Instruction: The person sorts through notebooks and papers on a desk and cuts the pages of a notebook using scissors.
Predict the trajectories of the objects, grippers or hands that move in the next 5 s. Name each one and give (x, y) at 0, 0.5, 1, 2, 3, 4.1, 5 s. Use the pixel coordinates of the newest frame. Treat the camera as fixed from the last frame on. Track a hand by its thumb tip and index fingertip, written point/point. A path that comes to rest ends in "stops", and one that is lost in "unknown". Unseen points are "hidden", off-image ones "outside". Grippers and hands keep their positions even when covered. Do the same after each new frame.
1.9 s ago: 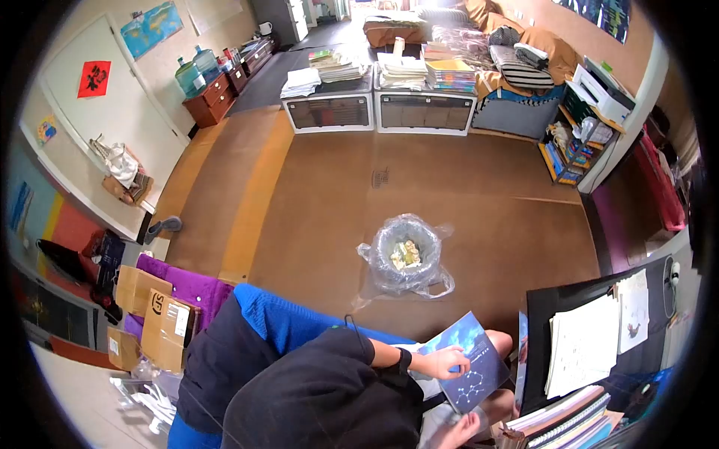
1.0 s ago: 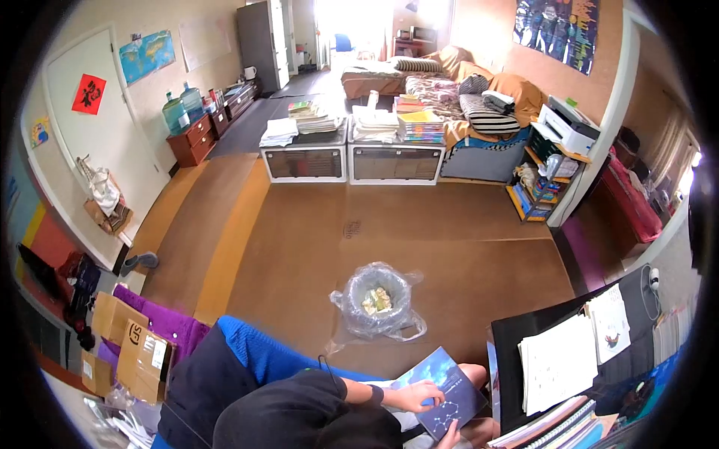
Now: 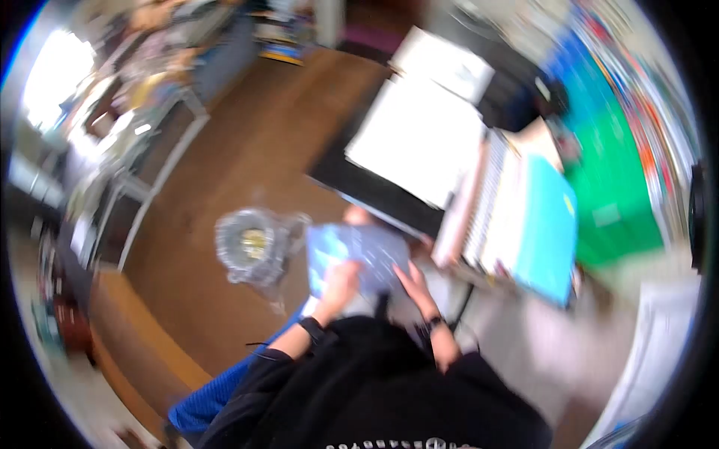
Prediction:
dark blue constellation notebook: (357, 258) (352, 260) (326, 292) (310, 232) (288, 226) (414, 114) (395, 140)
left hand: (353, 277)/(361, 269) (330, 238)/(327, 225) (321, 246)/(318, 234) (285, 208)/(269, 196) (271, 196)/(262, 191) (379, 92)/(380, 98) (480, 167)/(463, 173)
right hand: (396, 267)/(396, 261) (385, 273)/(389, 282) (378, 307)/(387, 312) (487, 381)/(494, 377) (494, 328)/(495, 331) (601, 262)/(583, 275) (561, 215)/(538, 223)

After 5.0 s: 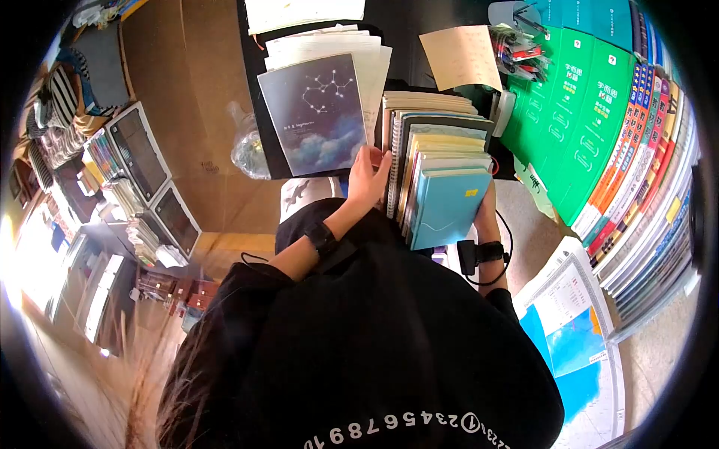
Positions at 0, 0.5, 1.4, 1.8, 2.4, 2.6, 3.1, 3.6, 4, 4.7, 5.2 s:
dark blue constellation notebook: (316, 116) (316, 116) (316, 116) (316, 116) (316, 116) (316, 116) (316, 116) (320, 115) (345, 150) (444, 139) (442, 136)
stack of notebooks with teal top cover: (446, 196) (447, 200) (406, 207) (375, 145) outside outside outside outside stops
left hand: (390, 155)/(379, 154) (391, 154)/(386, 159) (362, 163)/(347, 165) (320, 85)/(311, 98) outside outside outside (284, 108)/(268, 109) (318, 166)/(297, 161) (400, 157)/(391, 132) (405, 177)/(385, 137)
right hand: (489, 166)/(468, 161) (497, 164)/(472, 158) (473, 164)/(444, 151) (449, 113)/(420, 100) outside outside outside (456, 133)/(463, 124) (453, 180)/(439, 171) (472, 157)/(479, 148) (465, 152)/(475, 145)

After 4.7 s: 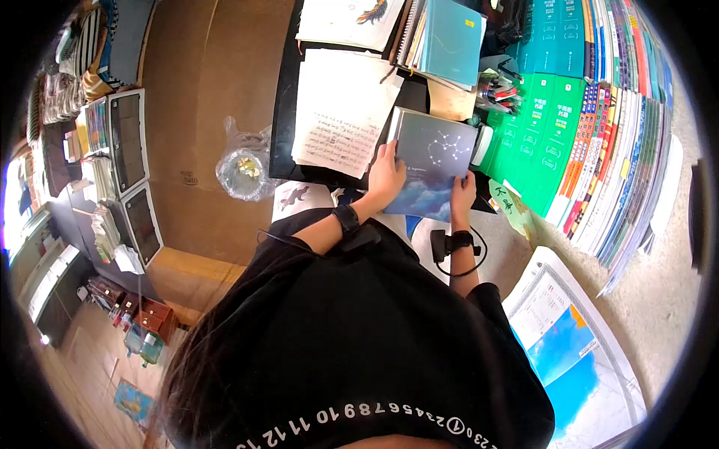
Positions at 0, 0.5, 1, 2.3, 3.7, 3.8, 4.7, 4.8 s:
white page with peacock picture: (354, 19) (354, 19) (354, 19) (354, 19) (362, 4) (364, 2) (343, 121) (351, 138)
coverless handwritten notebook: (321, 3) (321, 3) (321, 3) (321, 3) outside outside (304, 99) (309, 109)
left hand: (400, 164)/(394, 142) (401, 182)/(390, 144) (407, 182)/(389, 143) (415, 36)/(393, 31) (324, 11)/(307, 24) (327, 8)/(312, 20) (279, 159)/(283, 143) (282, 182)/(282, 159)
right hand: (455, 177)/(462, 171) (449, 175)/(457, 171) (449, 176)/(457, 168) (481, 41)/(470, 54) (396, 73)/(404, 57) (392, 81)/(400, 64) (377, 132)/(369, 127) (371, 159)/(372, 144)

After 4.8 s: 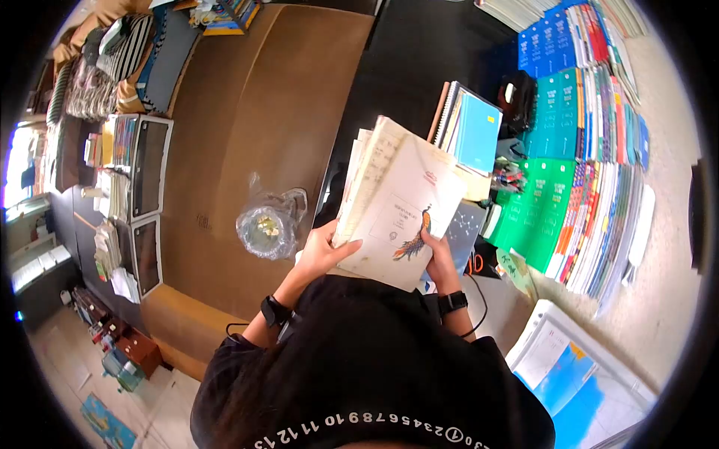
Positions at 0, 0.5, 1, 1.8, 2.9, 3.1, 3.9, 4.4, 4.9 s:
white page with peacock picture: (404, 213) (400, 212) (382, 225) (387, 221) (372, 224) (374, 225) (377, 220) (376, 218) (363, 207)
coverless handwritten notebook: (374, 185) (403, 190) (384, 207) (391, 207) (370, 210) (373, 210) (377, 204) (377, 201) (343, 191)
left hand: (361, 242)/(358, 224) (346, 221)/(346, 202) (354, 234)/(346, 201) (349, 232)/(345, 208) (353, 229)/(351, 207) (350, 230)/(347, 207) (340, 237)/(342, 210) (345, 235)/(340, 215) (325, 216)/(316, 203)
right hand: (421, 231)/(419, 219) (411, 230)/(421, 214) (395, 242)/(414, 211) (422, 232)/(421, 220) (404, 224)/(409, 209) (408, 225)/(408, 220) (411, 228)/(413, 213) (400, 229)/(406, 215) (398, 200)/(401, 190)

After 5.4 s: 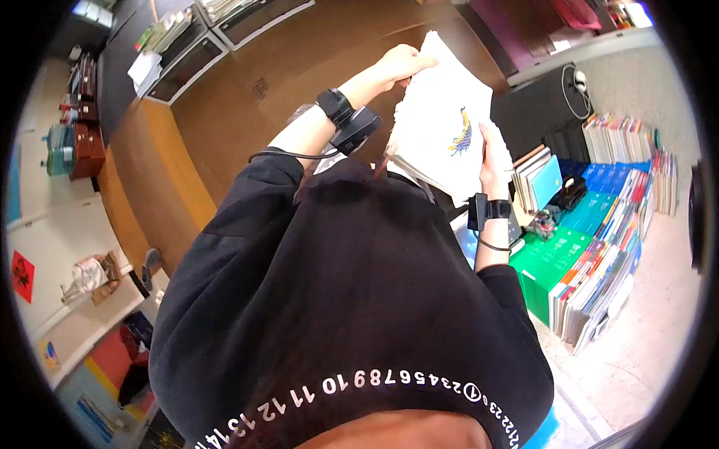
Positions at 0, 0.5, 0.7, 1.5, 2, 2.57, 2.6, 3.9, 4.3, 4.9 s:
white page with peacock picture: (447, 123) (410, 117) (404, 116) (462, 100) (482, 129) (456, 157) (456, 159) (475, 163) stops
coverless handwritten notebook: (427, 118) (383, 107) (381, 101) (450, 64) (475, 89) (459, 112) (461, 116) (526, 133) (506, 185) (494, 165)
left hand: (439, 65)/(426, 71) (369, 89)/(372, 90) (367, 87)/(367, 87) (455, 46)/(449, 25) (470, 79)/(482, 40) (458, 97)/(461, 91) (458, 95)/(460, 96) (520, 127)/(522, 122) (495, 159)/(503, 163) (488, 144)/(494, 148)
right hand: (481, 124)/(471, 119) (456, 104)/(435, 106) (445, 104)/(423, 108) (487, 81)/(461, 73) (496, 114)/(475, 103) (492, 167)/(481, 160) (488, 168)/(481, 164) (516, 221)/(514, 222) (474, 273)/(484, 274) (476, 281)/(473, 286)

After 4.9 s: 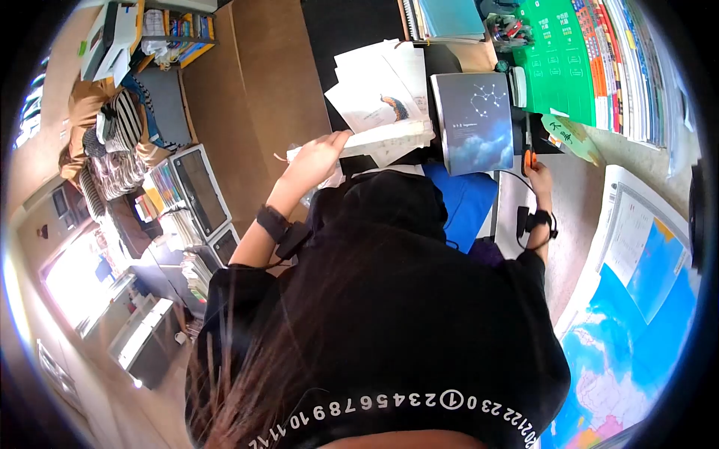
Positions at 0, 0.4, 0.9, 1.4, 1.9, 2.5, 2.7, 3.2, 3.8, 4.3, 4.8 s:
coverless handwritten notebook: (371, 143) (369, 147) (275, 145) (235, 183) (221, 241) (232, 275) (230, 305) (223, 332) (217, 360) (226, 354) (245, 331)
orange and black scissors: (529, 152) (491, 132) (405, 105) (316, 110) (241, 187) (240, 227) (252, 271) (262, 301) (213, 302) (240, 325) (249, 294)
left hand: (339, 149)/(348, 135) (334, 153)/(340, 137) (255, 192)/(253, 167) (197, 246)/(196, 222) (209, 280)/(211, 261) (160, 287)/(149, 268) (163, 326)/(151, 290) (176, 323)/(174, 308) (200, 360)/(204, 357) (219, 360)/(221, 358) (240, 346)/(241, 344)
right hand: (524, 165)/(529, 166) (457, 139)/(459, 134) (383, 130)/(384, 111) (312, 146)/(311, 123) (250, 218)/(248, 187) (253, 239)/(253, 244) (248, 266)/(248, 272) (248, 278)/(252, 279) (222, 300)/(227, 286) (252, 324)/(239, 322) (274, 307)/(253, 288)

